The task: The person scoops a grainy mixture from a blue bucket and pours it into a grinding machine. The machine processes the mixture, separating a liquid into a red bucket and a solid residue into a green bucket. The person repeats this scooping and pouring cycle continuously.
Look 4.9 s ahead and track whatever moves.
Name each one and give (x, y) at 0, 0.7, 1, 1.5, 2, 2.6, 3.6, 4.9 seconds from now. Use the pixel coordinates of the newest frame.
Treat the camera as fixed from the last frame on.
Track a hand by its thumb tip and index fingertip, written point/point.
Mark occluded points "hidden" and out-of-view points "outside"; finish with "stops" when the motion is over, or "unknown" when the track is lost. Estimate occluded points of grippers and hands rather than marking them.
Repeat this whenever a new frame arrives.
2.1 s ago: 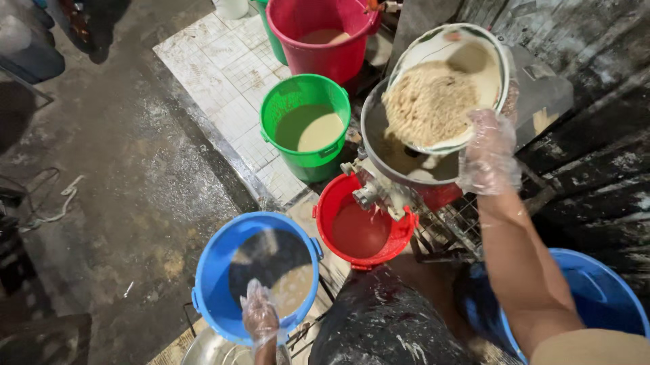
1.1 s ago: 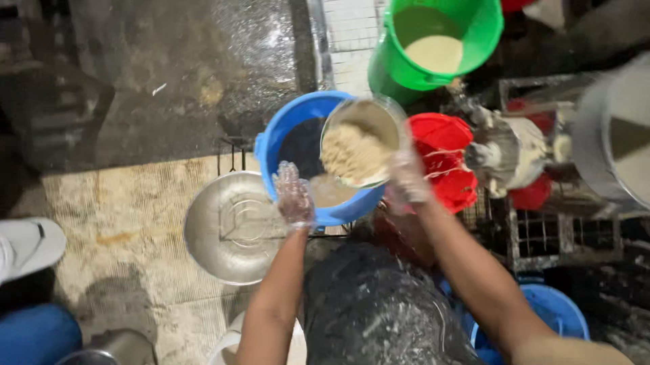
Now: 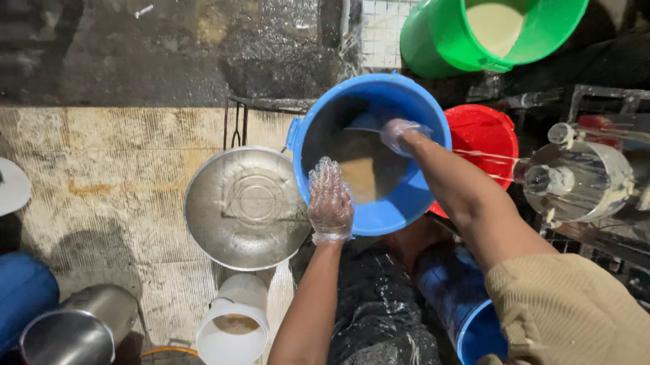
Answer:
white enamel bowl with green rim: (368, 150) (364, 158) (399, 143) outside outside outside outside outside
left hand: (340, 187)/(335, 165) (320, 193)/(305, 178) (328, 178)/(319, 156) (523, 114)/(555, 100) (357, 168)/(362, 146) (354, 179)/(357, 164) (350, 179)/(351, 172) (352, 182)/(352, 176)
right hand: (383, 140)/(382, 136) (400, 159)/(388, 134) (441, 158)/(434, 148) outside outside outside outside outside

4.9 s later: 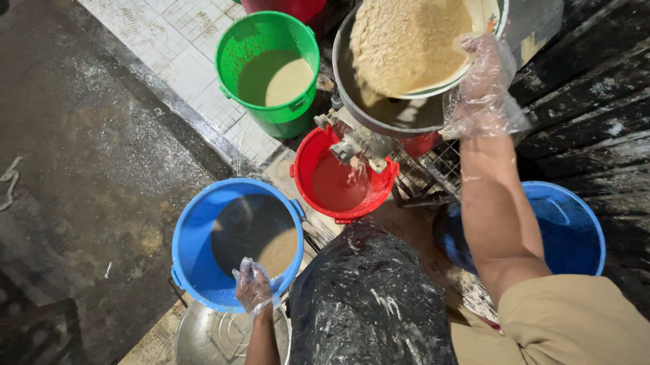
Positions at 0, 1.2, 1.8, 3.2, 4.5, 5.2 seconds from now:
white enamel bowl with green rim: (429, 36) (415, 61) (416, 53) (409, 60) (266, 227) (261, 212)
right hand: (490, 33)/(471, 36) (480, 40)/(473, 40) (477, 35)/(467, 37) (468, 41)/(465, 42) (294, 233)/(265, 224) (272, 222)/(275, 220)

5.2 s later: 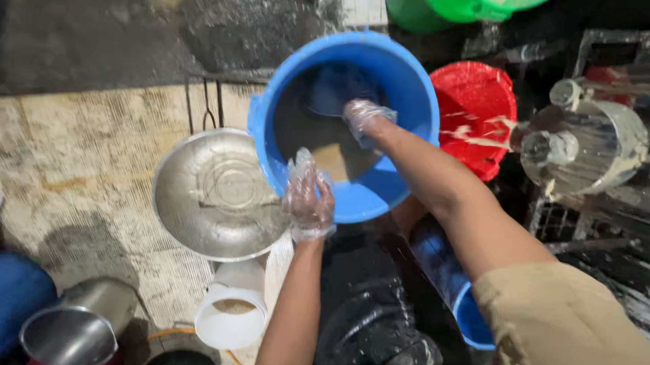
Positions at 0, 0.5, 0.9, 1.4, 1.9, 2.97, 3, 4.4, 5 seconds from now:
white enamel bowl with green rim: (339, 93) (342, 151) (330, 139) (497, 142) outside outside outside outside outside
left hand: (314, 175)/(311, 159) (319, 175)/(310, 159) (297, 185)/(282, 168) (404, 128)/(434, 97) outside (510, 146)/(508, 111) (510, 146)/(508, 110) (337, 177)/(342, 160) (338, 178)/(344, 162)
right hand: (342, 116)/(343, 115) (374, 134)/(370, 136) (375, 128)/(367, 110) (570, 171)/(555, 168) outside outside outside outside outside

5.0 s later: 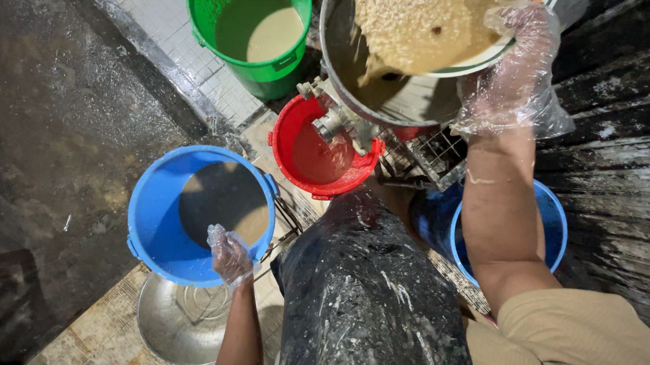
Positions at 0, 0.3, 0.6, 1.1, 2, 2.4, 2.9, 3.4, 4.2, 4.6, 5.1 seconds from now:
white enamel bowl with green rim: (442, 20) (431, 25) (428, 25) (424, 37) (422, 39) (419, 36) (421, 34) (415, 40) (418, 43) (417, 43) (442, 43)
left hand: (227, 238)/(220, 226) (227, 238)/(220, 227) (227, 238)/(221, 227) (226, 237)/(221, 226) (224, 236)/(219, 227) (224, 237)/(219, 226) (223, 236)/(219, 228) (223, 238)/(218, 228) (224, 239)/(220, 229) (224, 237)/(219, 228) (205, 249)/(197, 236)
right hand: (524, 10)/(520, 4) (519, 11)/(516, 2) (517, 13)/(516, 1) (510, 17)/(512, 3) (506, 24)/(513, 4) (509, 23)/(517, 1) (509, 19)/outside (510, 17)/outside (510, 17)/outside (506, 18)/outside (466, 64)/(484, 19)

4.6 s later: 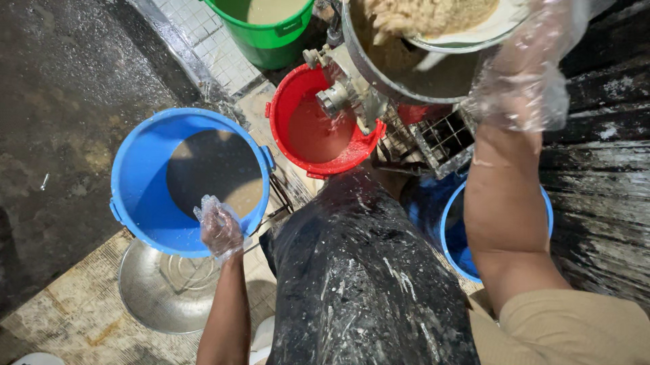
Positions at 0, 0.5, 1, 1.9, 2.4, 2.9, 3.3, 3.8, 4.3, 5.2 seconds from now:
white enamel bowl with green rim: (452, 12) (482, 14) (206, 183) (255, 184) (219, 170) (212, 100) outside outside (507, 38) (455, 6)
left hand: (219, 210)/(214, 199) (198, 221)/(190, 207) (194, 216)/(175, 205) (197, 222)/(177, 212) (202, 244)/(199, 232) (113, 127)/(122, 80) (179, 140)/(196, 121) (187, 224)/(184, 215) (188, 228)/(183, 220) (191, 230)/(187, 222)
right hand: outside (505, 40)/outside (239, 187)/(204, 168) (256, 162)/(259, 159) (250, 143)/(243, 139) (291, 92)/(277, 90) outside (635, 10)/(625, 3) (581, 38)/(569, 30) (561, 13)/(549, 5)

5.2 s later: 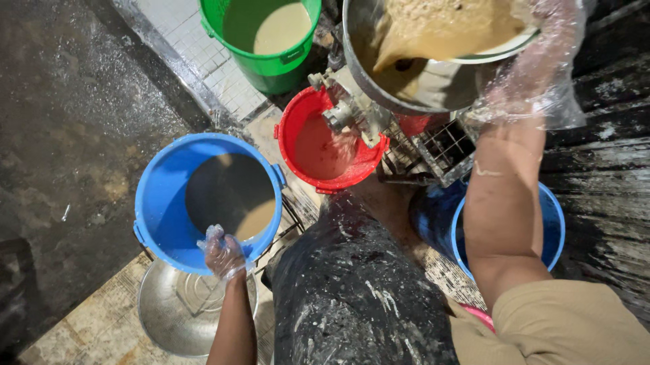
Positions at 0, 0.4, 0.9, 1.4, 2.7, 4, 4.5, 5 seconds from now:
white enamel bowl with green rim: (462, 15) (456, 13) (453, 9) outside outside outside outside (471, 8)
right hand: (554, 13)/(543, 7) (546, 9)/(533, 3) (539, 1)/outside (524, 10)/(509, 9) (522, 16)/(508, 10) (514, 0)/outside outside (528, 17)/(522, 10)

